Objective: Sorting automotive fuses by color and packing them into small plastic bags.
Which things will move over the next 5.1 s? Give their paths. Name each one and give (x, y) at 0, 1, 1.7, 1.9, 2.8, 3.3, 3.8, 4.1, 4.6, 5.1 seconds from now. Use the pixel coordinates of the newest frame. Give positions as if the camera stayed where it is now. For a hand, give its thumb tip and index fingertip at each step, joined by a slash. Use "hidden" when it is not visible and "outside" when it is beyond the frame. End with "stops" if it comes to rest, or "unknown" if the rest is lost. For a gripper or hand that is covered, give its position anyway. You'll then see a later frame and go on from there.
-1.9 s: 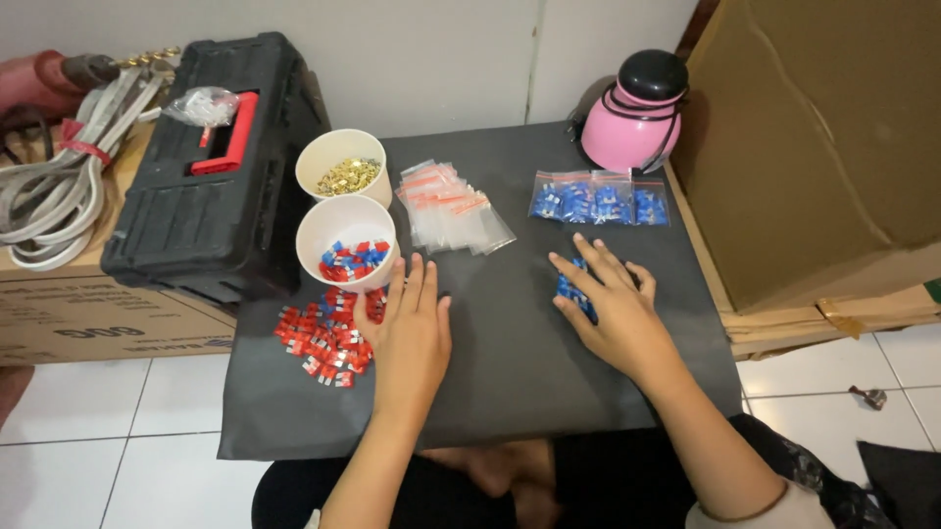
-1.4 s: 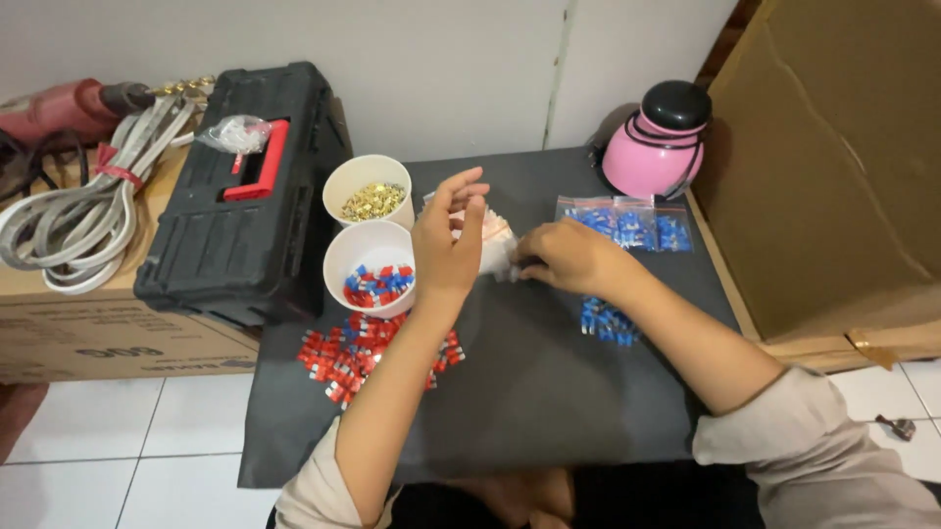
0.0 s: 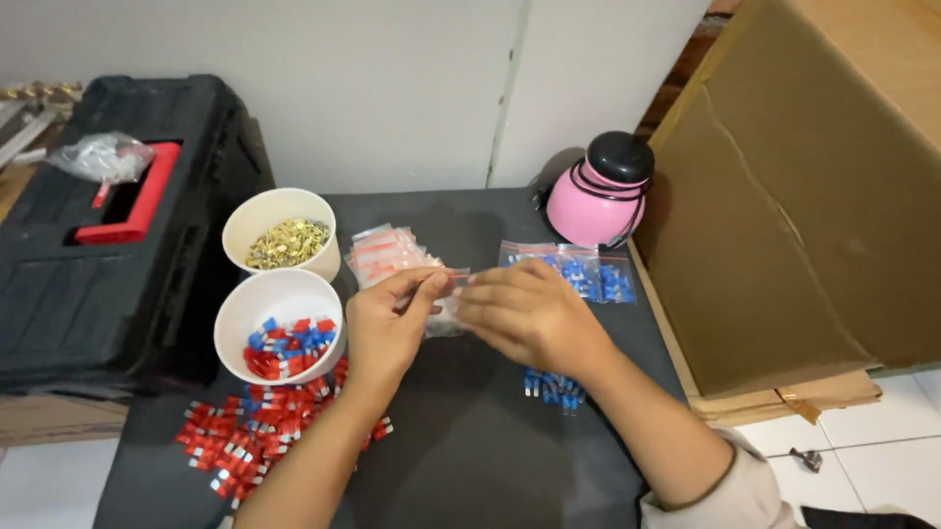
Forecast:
small clear zip bag: (448, 301) (445, 310) (440, 307) (441, 309) (445, 305) (453, 317) (467, 310) (459, 300) stops
blue blade fuse: hidden hidden hidden hidden hidden hidden hidden (553, 343) (541, 348) (494, 285)
left hand: (448, 271)/(449, 269) (461, 292)/(435, 286) (459, 285)/(424, 292) (428, 265)/(407, 285) (468, 314)/(444, 308) (488, 336)/(464, 296) (489, 330)/(485, 281) (478, 318)/(471, 277) (484, 325)/(468, 282) (491, 321)/(470, 284)
right hand: (460, 323)/(459, 318) (457, 316)/(462, 269) (441, 349)/(448, 322) (439, 355)/(447, 354) (484, 320)/(467, 313) (472, 307)/(464, 314) (482, 303)/(494, 315) (506, 291)/(515, 298) (551, 354)/(551, 337) (505, 284)/(504, 277)

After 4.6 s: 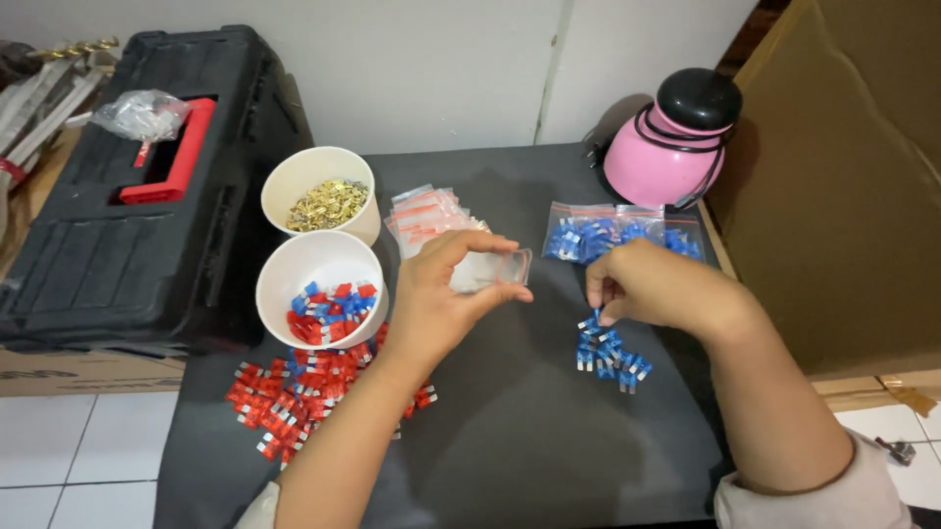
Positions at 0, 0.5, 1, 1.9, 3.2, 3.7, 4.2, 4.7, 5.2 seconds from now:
blue blade fuse: (591, 320) (542, 250) (512, 265) hidden hidden hidden hidden hidden hidden
blue blade fuse: hidden (588, 324) (588, 324) (588, 324) (571, 294) (526, 266) hidden hidden hidden
blue blade fuse: hidden hidden hidden (586, 337) (586, 337) (586, 337) (586, 337) (578, 336) (570, 214)
left hand: (529, 295)/(512, 247) (537, 291)/(513, 249) (534, 288)/(503, 257) (522, 269)/(507, 226) (520, 266)/(497, 235) (524, 286)/(513, 255) (517, 261)/(504, 228) (517, 264)/(499, 226) (524, 271)/(500, 230)
right hand: (602, 327)/(601, 309) (554, 250)/(554, 241) (529, 269)/(525, 263) (563, 255)/(560, 237) (579, 301)/(573, 289) (535, 270)/(531, 255) (572, 303)/(564, 294) (576, 334)/(575, 329) (576, 224)/(583, 203)

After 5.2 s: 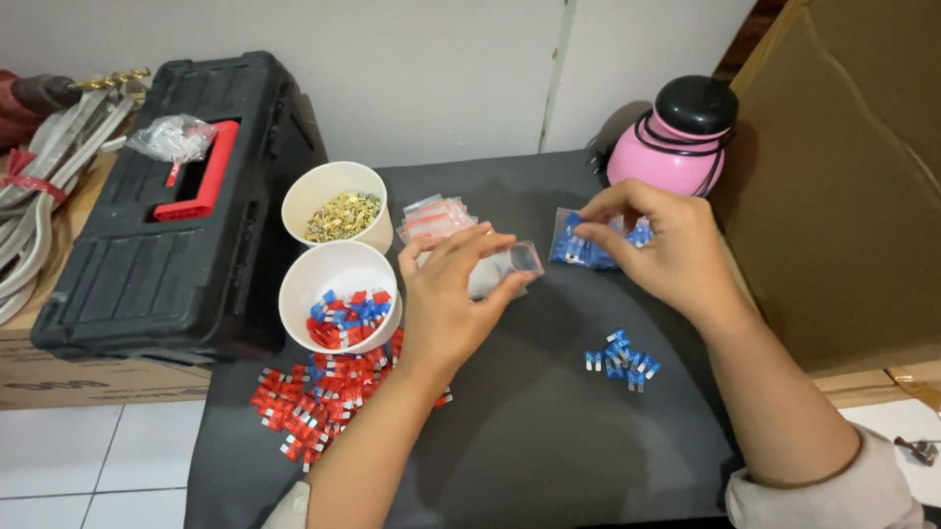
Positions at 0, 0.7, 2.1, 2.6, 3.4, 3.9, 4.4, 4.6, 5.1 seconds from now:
small clear zip bag: (516, 266) (522, 282) (527, 281) (523, 279) (520, 271) (515, 270) (518, 276) (512, 272) (528, 290)
blue blade fuse: (573, 222) (530, 268) hidden hidden hidden hidden hidden hidden hidden
blue blade fuse: (593, 360) (593, 360) (549, 251) (530, 270) hidden hidden hidden hidden hidden
blue blade fuse: (616, 338) (616, 338) (616, 338) (616, 338) (608, 336) (569, 339) (559, 339) (555, 340) (538, 269)
left hand: (531, 277)/(508, 239) (534, 285)/(519, 254) (536, 286)/(518, 256) (531, 285)/(518, 254) (531, 280)/(512, 248) (532, 272)/(510, 244) (528, 274)/(502, 250) (523, 270)/(497, 250) (537, 296)/(522, 269)
right hand: (580, 231)/(586, 211) (539, 264)/(535, 261) (561, 251)/(562, 237) (550, 266)/(543, 263) (617, 338)/(609, 324) (582, 335)/(581, 327) (569, 343)/(557, 324) (564, 343)/(554, 330) (555, 272)/(551, 261)

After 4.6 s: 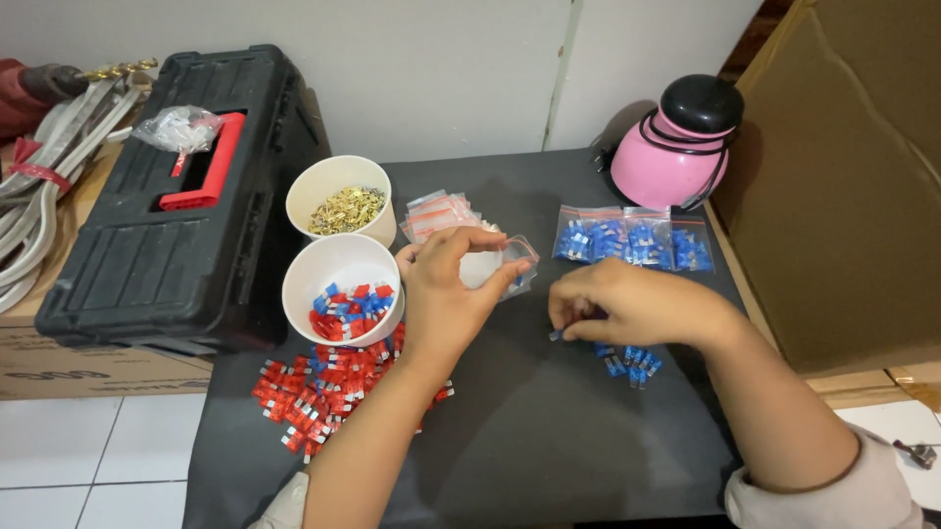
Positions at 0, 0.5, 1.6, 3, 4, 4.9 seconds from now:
small clear zip bag: (516, 266) (532, 285) (523, 272) (536, 285) (525, 269) (513, 262)
blue blade fuse: (557, 335) (542, 263) hidden hidden hidden hidden
blue blade fuse: (603, 350) (603, 350) (603, 350) (539, 255) hidden hidden
blue blade fuse: (615, 366) (615, 366) (615, 366) (615, 366) (615, 366) (564, 345)
left hand: (527, 264)/(501, 243) (540, 290)/(526, 263) (524, 264)/(519, 237) (545, 284)/(526, 257) (533, 265)/(514, 237) (522, 257)/(503, 227)
right hand: (567, 338)/(556, 325) (559, 266)/(555, 255) (571, 283)/(576, 289) (548, 259)/(547, 251) (566, 265)/(562, 255) (571, 364)/(556, 344)

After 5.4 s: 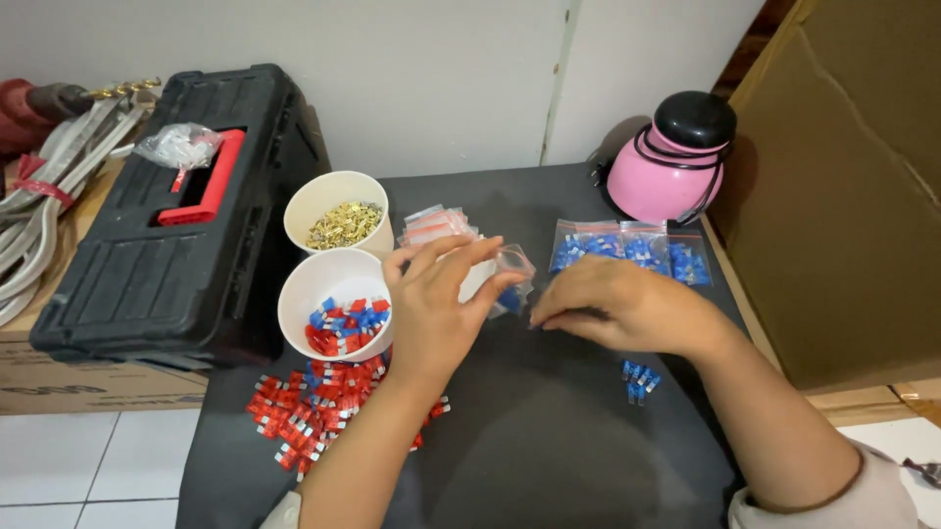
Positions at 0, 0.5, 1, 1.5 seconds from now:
small clear zip bag: (512, 279) (536, 296) (524, 288) (547, 303)
blue blade fuse: (535, 323) (535, 271) hidden hidden
left hand: (516, 275)/(501, 242) (540, 292)/(522, 264) (524, 282)/(526, 251) (545, 303)/(544, 282)
right hand: (546, 328)/(533, 326) (541, 277)/(540, 270) (553, 282)/(544, 273) (561, 287)/(556, 297)

